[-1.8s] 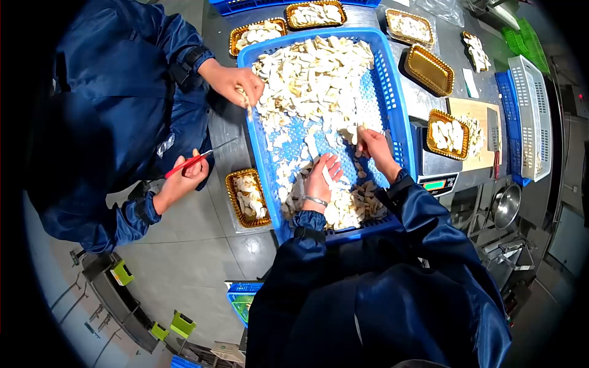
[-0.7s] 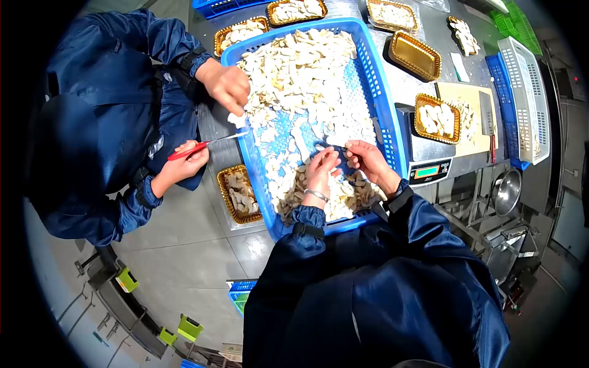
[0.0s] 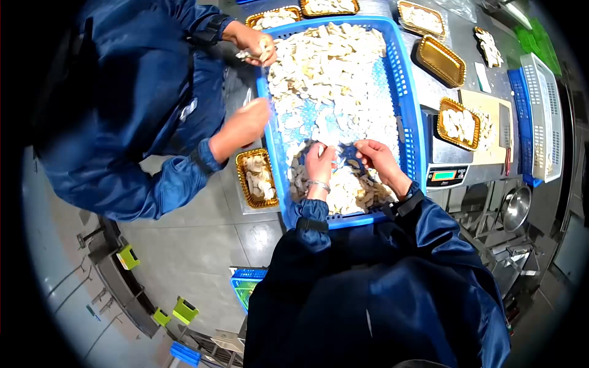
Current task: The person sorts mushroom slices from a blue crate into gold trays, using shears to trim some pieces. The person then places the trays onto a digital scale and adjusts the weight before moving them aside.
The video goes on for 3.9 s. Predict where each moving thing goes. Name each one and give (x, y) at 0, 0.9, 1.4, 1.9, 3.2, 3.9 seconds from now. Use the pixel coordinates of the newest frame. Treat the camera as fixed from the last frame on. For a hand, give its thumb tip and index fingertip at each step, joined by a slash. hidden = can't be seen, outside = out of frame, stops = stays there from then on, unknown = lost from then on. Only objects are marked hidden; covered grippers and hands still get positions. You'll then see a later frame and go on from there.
handful of mushroom slices: (322, 153) (300, 157) (341, 173) (338, 158) (332, 171) (337, 166)
left hand: (332, 143)/(332, 146) (308, 147)/(301, 144) (339, 151)/(344, 148) (351, 152)/(349, 147) (342, 162)/(341, 161) (322, 148)/(336, 149)
right hand: (360, 142)/(355, 144) (366, 121)/(369, 123) (366, 141)/(365, 143) (362, 147)/(357, 149) (357, 161)/(353, 163) (354, 140)/(357, 141)

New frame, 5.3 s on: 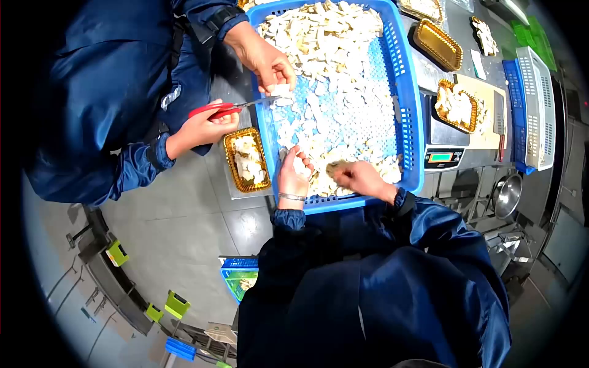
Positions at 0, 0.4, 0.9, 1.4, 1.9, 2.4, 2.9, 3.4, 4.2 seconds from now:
handful of mushroom slices: (302, 167) (321, 157) (321, 155) (324, 159) (325, 162) (339, 154) (342, 154) (335, 155) (327, 161)
left hand: (291, 147)/(297, 146) (314, 138)/(320, 138) (318, 136)/(322, 136) (321, 141)/(325, 140) (320, 143)/(325, 142) (330, 134)/(339, 135) (333, 135)/(343, 135) (326, 135)/(336, 135) (323, 140)/(328, 139)
right hand: (338, 176)/(335, 171) (367, 106)/(354, 94) (352, 107)/(354, 105) (374, 118)/(375, 117) (370, 107)/(374, 108) (376, 117)/(380, 117) (364, 135)/(365, 136) (360, 111)/(358, 107) (385, 122)/(386, 116)

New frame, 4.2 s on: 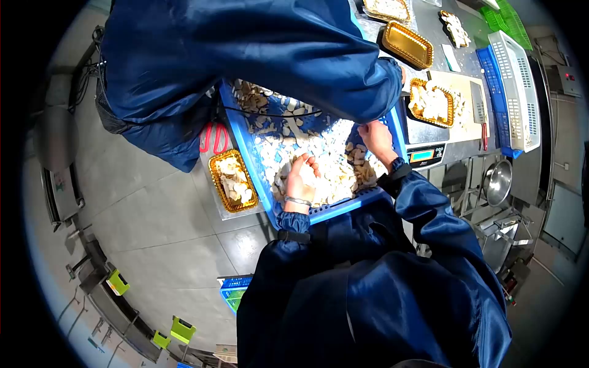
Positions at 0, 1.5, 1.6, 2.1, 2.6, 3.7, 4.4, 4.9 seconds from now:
handful of mushroom slices: (307, 174) (294, 178) (297, 176) (302, 181) (304, 175) (311, 168) stops
left hand: (301, 154)/(306, 153) (287, 159)/(293, 160) (289, 157)/(295, 158) (293, 159)/(300, 162) (297, 156)/(303, 157) (297, 152)/(308, 149) (299, 149)/(310, 149) (298, 149)/(309, 144)
right hand: (361, 129)/(362, 122) (353, 128)/(351, 116) (356, 129)/(355, 116) (342, 129)/(348, 122) (353, 134)/(355, 132) (320, 160)/(322, 165) (330, 131)/(330, 134) (326, 78)/(319, 62)

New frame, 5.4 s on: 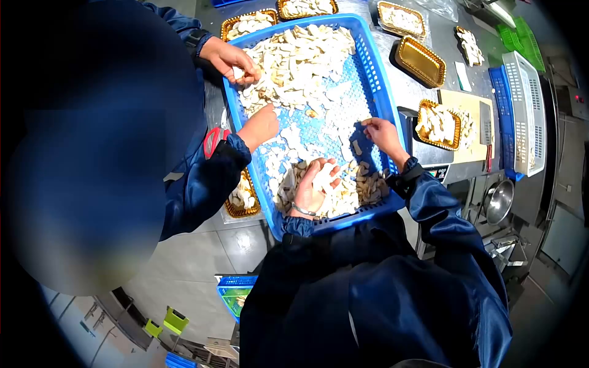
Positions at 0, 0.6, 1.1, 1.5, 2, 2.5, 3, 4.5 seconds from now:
handful of mushroom slices: (324, 178) (323, 177) (319, 177) (314, 169) (314, 168) (312, 167) (328, 166) (437, 169)
long white mushroom slice: (339, 91) (339, 91) (339, 91) (339, 91) (338, 94) (342, 108) (341, 132) (446, 154)
left hand: (317, 162)/(323, 160) (311, 158)/(323, 161) (307, 157)/(317, 160) (299, 152)/(310, 153) (299, 152)/(310, 153) (298, 151)/(308, 150) (314, 145)/(329, 140) (447, 158)/(442, 154)
right hand: (370, 123)/(364, 121) (343, 153)/(349, 153) (345, 139)/(349, 137) (340, 129)/(343, 128) (345, 97)/(349, 96) (352, 111)/(350, 102) (359, 140)/(355, 123) (461, 149)/(453, 149)

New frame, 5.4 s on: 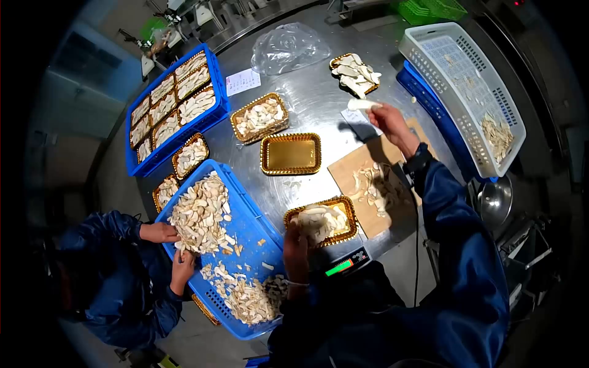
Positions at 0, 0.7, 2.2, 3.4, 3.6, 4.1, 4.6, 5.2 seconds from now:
handful of mushroom slices: (302, 235) (278, 279) (280, 297) (289, 285) (288, 285) (291, 285) (303, 286) (296, 288)
long white mushroom slice: (363, 104) (352, 95) stops
left hand: (303, 236)/(298, 225) (266, 269)/(270, 265) (277, 288)/(283, 283) (279, 268)/(284, 269) (279, 268)/(283, 270) (282, 268)/(287, 270) (295, 269)/(302, 267) (286, 272)/(292, 270)
right hand: (372, 106)/(368, 108) (376, 95)/(371, 96) (319, 233)/(310, 224) (344, 231)/(342, 225) (345, 232)/(347, 227) (331, 228)/(335, 224) (341, 220)/(345, 217) (325, 209)/(329, 205)

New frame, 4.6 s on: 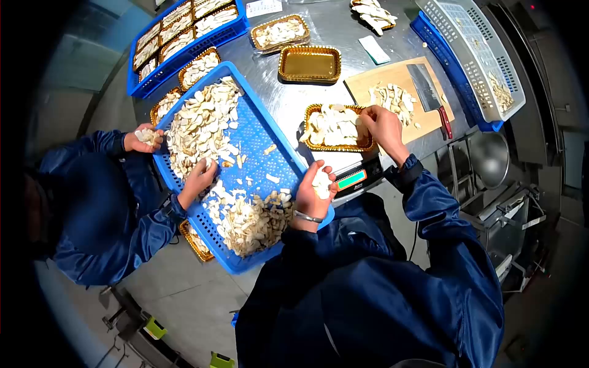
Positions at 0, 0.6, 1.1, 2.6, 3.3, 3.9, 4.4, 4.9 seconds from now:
handful of mushroom slices: (321, 183) (311, 187) (318, 187) (315, 185) (307, 185) (305, 185) stops
left hand: (314, 161)/(321, 160) (303, 166)/(309, 165) (311, 166)/(316, 164) (309, 166)/(314, 163) (298, 167)/(304, 164) (296, 168)/(303, 165) (286, 165)/(303, 160) (289, 167)/(301, 163)
right hand: (365, 114)/(367, 113) (351, 98)/(353, 98) (368, 123)/(366, 125) (359, 119)/(363, 116) (393, 127)/(391, 132) (387, 129)/(385, 132) (359, 125)/(359, 123) (353, 121)/(354, 116)

